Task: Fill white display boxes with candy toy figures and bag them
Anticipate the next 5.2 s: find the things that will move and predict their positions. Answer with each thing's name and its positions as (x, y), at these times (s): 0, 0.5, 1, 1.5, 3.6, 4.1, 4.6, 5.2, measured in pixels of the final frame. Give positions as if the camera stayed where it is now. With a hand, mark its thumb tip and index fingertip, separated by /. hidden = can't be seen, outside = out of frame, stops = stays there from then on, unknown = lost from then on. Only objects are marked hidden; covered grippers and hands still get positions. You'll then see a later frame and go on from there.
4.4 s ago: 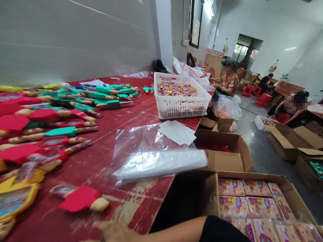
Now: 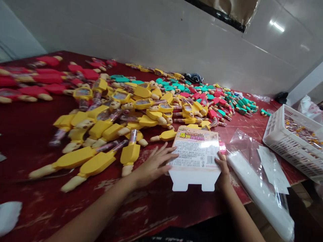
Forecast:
white printed display box: (196, 156) (196, 149) (188, 140) (207, 129) (196, 136) (197, 109) stops
tan cardboard insert: hidden hidden hidden hidden (315, 175) (186, 151) (195, 194) (207, 173)
left hand: (172, 168)/(179, 157) (182, 155)/(189, 152) (192, 199)/(194, 154) (192, 185)/(196, 186) (186, 173)/(192, 164) (170, 147)/(174, 147) (183, 182)/(180, 159) (197, 185)/(187, 143)
right hand: (214, 168)/(214, 161) (209, 164)/(209, 151) (210, 168)/(215, 164) (252, 195)/(241, 158) outside (217, 205)/(211, 195) (199, 191)/(194, 178) (217, 177)/(238, 152)

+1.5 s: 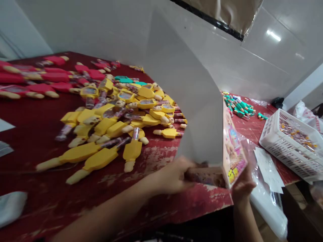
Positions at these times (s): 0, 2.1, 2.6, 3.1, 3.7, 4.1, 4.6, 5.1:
white printed display box: (207, 128) (197, 134) (199, 108) stops
tan cardboard insert: hidden (307, 174) (189, 146) (196, 184) (207, 165) (206, 166) (202, 162) (192, 154)
left hand: (192, 179)/(196, 181) (187, 167)/(193, 159) (176, 140)/(178, 142) (186, 168)/(182, 153) (199, 173)/(190, 138) (188, 153)/(178, 135) (198, 165)/(193, 150) (197, 176)/(178, 134)
right hand: (246, 184)/(237, 153) outside (215, 196)/(210, 186) (199, 182)/(195, 172) (215, 170)/(235, 147) (227, 168)/(228, 156) (218, 173)/(250, 144) (195, 187)/(193, 169)

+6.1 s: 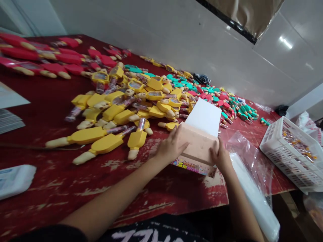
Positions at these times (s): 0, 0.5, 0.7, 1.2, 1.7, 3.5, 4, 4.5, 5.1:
white printed display box: (201, 131) (201, 131) (205, 146) (221, 140) (197, 121) (203, 116) (195, 111) (187, 105) (190, 108)
tan cardboard insert: (198, 147) (193, 159) (191, 167) (190, 178) (187, 153) (186, 143) stops
red candy toy figure: (221, 148) (221, 148) (221, 148) (221, 148) (221, 148) (176, 134) (175, 124) (168, 134) (169, 136)
left hand: (186, 143)/(179, 126) (189, 176)/(189, 150) (189, 188)/(192, 156) (190, 200)/(195, 178) (189, 165)/(192, 153) (178, 127)/(178, 132) unknown
right hand: (210, 150)/(218, 139) (196, 174)/(202, 145) (196, 184)/(199, 151) (192, 194)/(196, 179) (194, 160)/(192, 153) (193, 148)/(188, 149) (168, 122)/(170, 126) (156, 134)/(164, 134) (160, 140)/(167, 137)

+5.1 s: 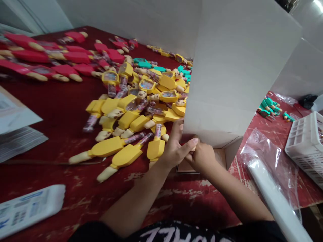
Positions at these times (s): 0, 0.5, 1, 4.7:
white printed display box: (217, 114) (216, 110) (216, 109) (212, 111)
red candy toy figure: (197, 157) (202, 162) (196, 156) (187, 136)
left hand: (196, 138)/(190, 120) (193, 130)/(191, 134) (192, 129)/(191, 132) (191, 150)/(191, 133)
right hand: (183, 151)/(189, 146) (205, 163)/(205, 162) (196, 153)/(198, 155) (237, 137)/(237, 130)

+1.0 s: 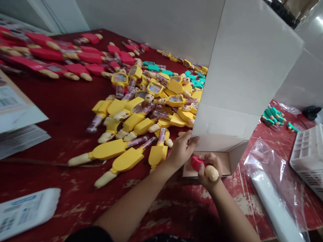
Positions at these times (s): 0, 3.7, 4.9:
red candy toy figure: (201, 165) (194, 144) (197, 139)
left hand: (199, 137)/(197, 139) (198, 161)/(198, 141) (199, 149)/(198, 138)
right hand: (202, 163)/(204, 165) (245, 148)/(245, 140) (230, 183)/(235, 174)

